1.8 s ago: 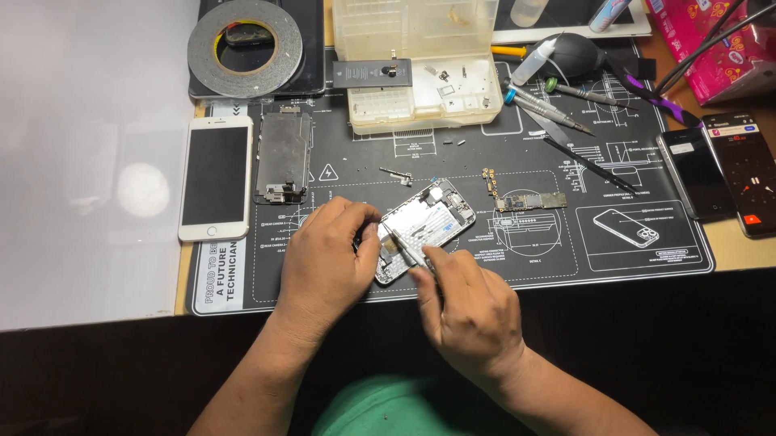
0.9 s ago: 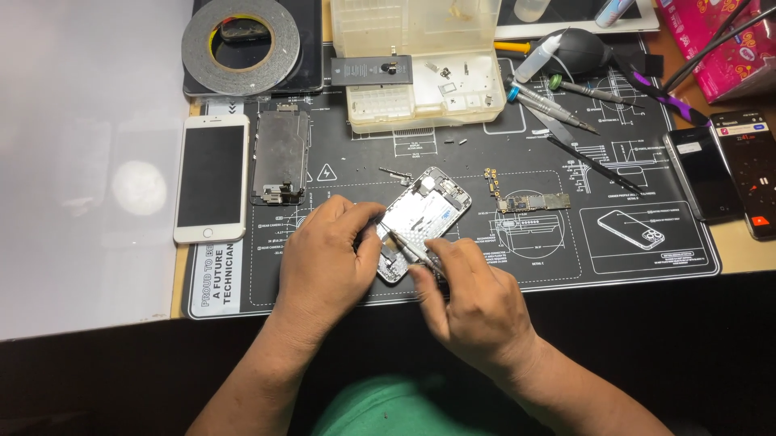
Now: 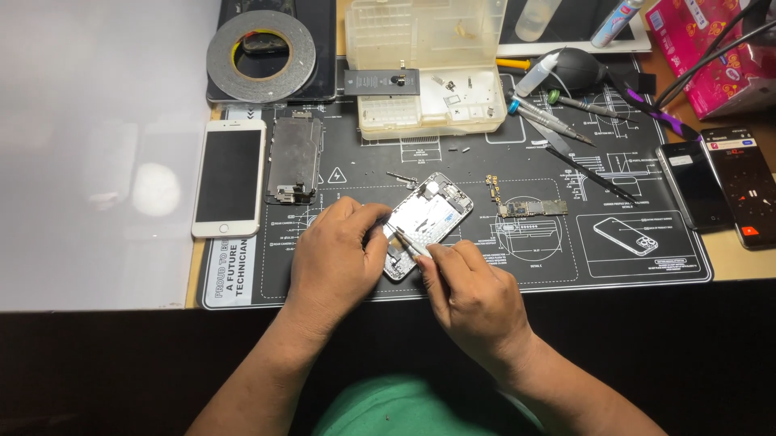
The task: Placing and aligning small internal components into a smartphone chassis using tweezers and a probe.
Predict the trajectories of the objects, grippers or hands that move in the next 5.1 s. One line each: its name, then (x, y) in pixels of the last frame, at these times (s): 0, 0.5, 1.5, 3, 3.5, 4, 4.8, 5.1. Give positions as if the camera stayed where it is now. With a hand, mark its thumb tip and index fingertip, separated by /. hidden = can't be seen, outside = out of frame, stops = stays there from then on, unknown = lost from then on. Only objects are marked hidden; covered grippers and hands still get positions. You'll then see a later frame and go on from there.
silver precision screwdriver with red cap: (424, 256) (448, 248) (453, 252) (402, 220) (411, 222) (433, 262) (413, 267) (412, 267)
left hand: (375, 231)/(387, 216) (360, 179)/(360, 180) (344, 166)/(349, 176) (349, 175)/(362, 189) (340, 172)/(361, 179) (365, 232)/(370, 222) (362, 246)/(363, 237) (362, 248)/(363, 236)
right hand: (424, 260)/(427, 250) (448, 253)/(446, 243) (448, 255)/(447, 243) (403, 231)/(396, 216) (416, 232)/(410, 220) (431, 265)/(434, 254) (417, 271)/(420, 263) (416, 271)/(419, 261)

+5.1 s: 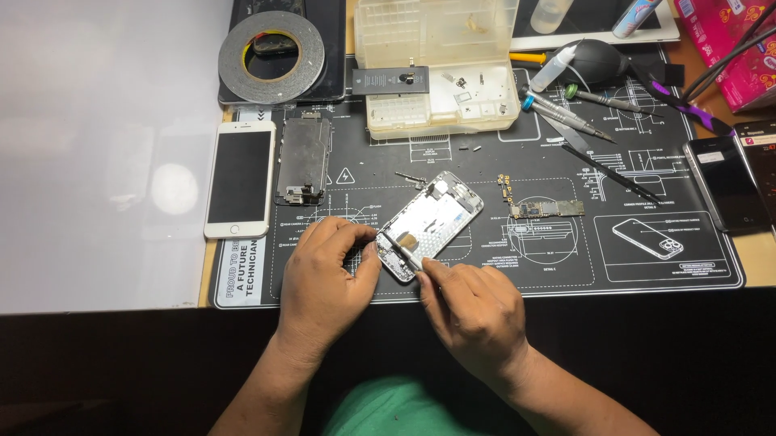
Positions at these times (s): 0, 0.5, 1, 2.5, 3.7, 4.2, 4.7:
open silver phone chassis: (428, 228) (422, 221) (422, 222) (420, 221) (423, 234) (430, 246) (430, 250)
silver precision screwdriver with red cap: (420, 268) (416, 266) (413, 257) (410, 255) (536, 235) (584, 222) (592, 219)
left hand: (370, 248)/(372, 236) (370, 248)/(379, 228) (369, 247)/(379, 227) (365, 246)/(378, 227) (431, 281)/(380, 225) (415, 290)/(395, 232) (414, 292)/(394, 235)
right hand: (424, 272)/(426, 262) (421, 269)/(430, 268) (420, 263)/(424, 256) (417, 259)/(418, 252) (525, 217)/(537, 213) (580, 201)/(589, 203) (591, 195)/(601, 199)

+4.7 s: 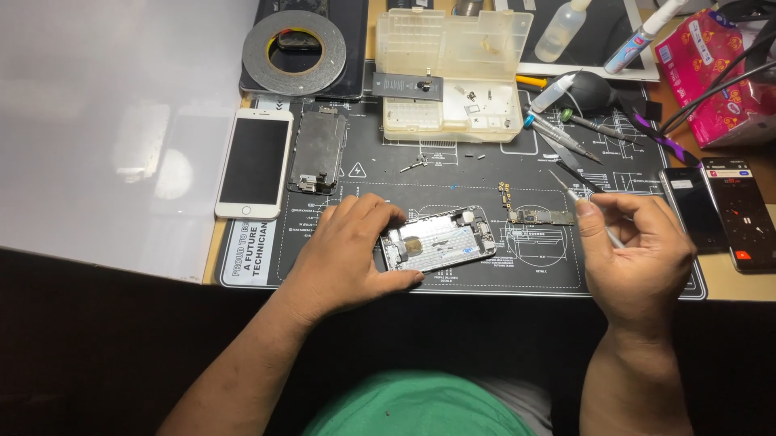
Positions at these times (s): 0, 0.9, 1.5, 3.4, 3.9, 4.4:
open silver phone chassis: (436, 241) (432, 236) (431, 235) (441, 239) (420, 230) (415, 230)
silver precision screwdriver with red cap: (592, 216) (602, 205) (604, 209) (591, 195) stops
left hand: (418, 281)/(402, 226) (360, 213)/(357, 212) (416, 255)/(408, 229) (477, 296)/(485, 232) (407, 248)/(400, 213) (415, 248)/(387, 195)

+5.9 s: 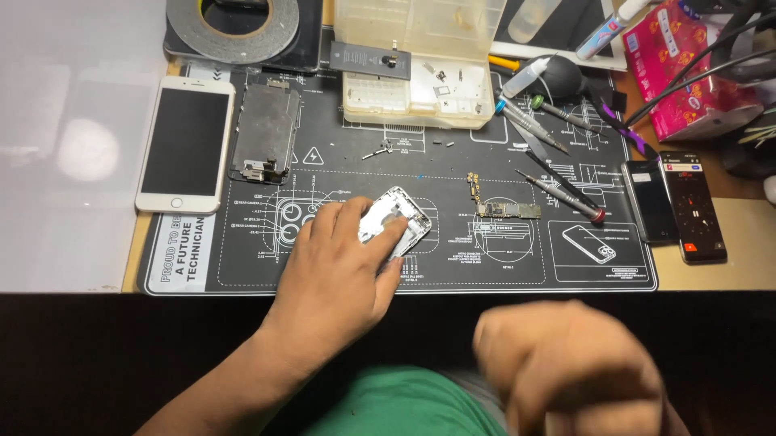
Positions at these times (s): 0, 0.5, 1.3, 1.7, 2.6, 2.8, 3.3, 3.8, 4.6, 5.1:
open silver phone chassis: (378, 236) (340, 246) (378, 229) (383, 240) (386, 247) stops
black tweezers: (563, 179) (563, 179) (563, 179) (563, 179) (563, 179) (563, 179) (560, 167) (593, 29) (560, 41) (534, 64)
left hand: (396, 263)/(400, 220) (358, 281)/(347, 190) (377, 224)/(362, 164) (379, 231)/(361, 176) (368, 218)/(358, 183) (354, 207)/(346, 170) (327, 197)/(323, 168) (316, 190)/(322, 184) (373, 154)/(363, 160) (370, 149)/(363, 149)
right hand: (548, 428)/outside (552, 166)/(546, 155) (558, 160)/(555, 155) (566, 194)/(566, 191) (576, 214)/(573, 215) (578, 210)/(573, 204) (567, 186)/(574, 188) (565, 78)/(580, 55) (528, 69)/(534, 58) (510, 96)/(500, 95)

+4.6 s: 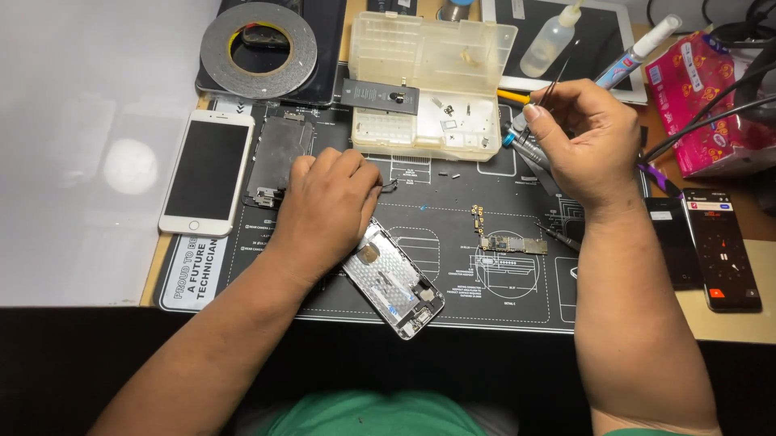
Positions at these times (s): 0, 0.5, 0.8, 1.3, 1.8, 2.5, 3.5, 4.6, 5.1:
open silver phone chassis: (389, 277) (389, 277) (389, 277) (387, 269) (384, 270) (370, 277) (365, 279) stops
black tweezers: (548, 92) (522, 114) (504, 154) (482, 175) (484, 174) (466, 194) (398, 232) (390, 240) (397, 242)
left hand: (377, 185)/(367, 191) (374, 182)/(368, 181) (371, 186)/(366, 187) (431, 317)/(429, 290) (448, 325)/(423, 310) (369, 319)/(351, 239) (337, 323)/(340, 252) (343, 318)/(359, 268) (339, 314)/(354, 273)
right hand: (532, 108)/(538, 98) (513, 135)/(503, 133) (487, 155)/(477, 145) (481, 181)/(470, 172) (481, 179)/(470, 169) (474, 198)/(460, 192) (407, 239)/(393, 235) (406, 250)/(387, 240) (407, 253)/(387, 245)

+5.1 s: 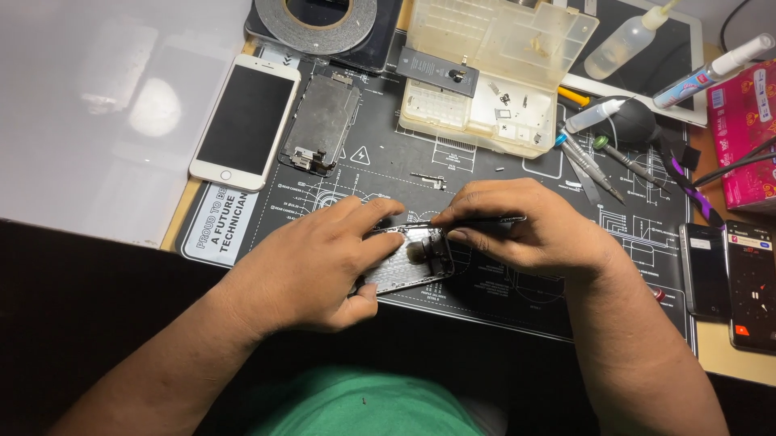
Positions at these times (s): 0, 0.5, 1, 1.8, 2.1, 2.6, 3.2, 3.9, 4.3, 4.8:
left hand: (368, 289)/(389, 250) (368, 287)/(397, 240) (369, 286)/(397, 242) (369, 282)/(395, 242) (369, 284)/(396, 241) (368, 283)/(396, 240) (370, 279)/(395, 236) (375, 275)/(399, 236) stops
right hand: (454, 238)/(434, 225) (455, 239)/(437, 224) (458, 233)/(449, 219) (453, 240)/(440, 226) (454, 240)/(445, 222) (452, 238)/(444, 224) (454, 238)/(445, 224) (452, 238)/(441, 224) (454, 238)/(443, 224) (462, 233)/(454, 221)

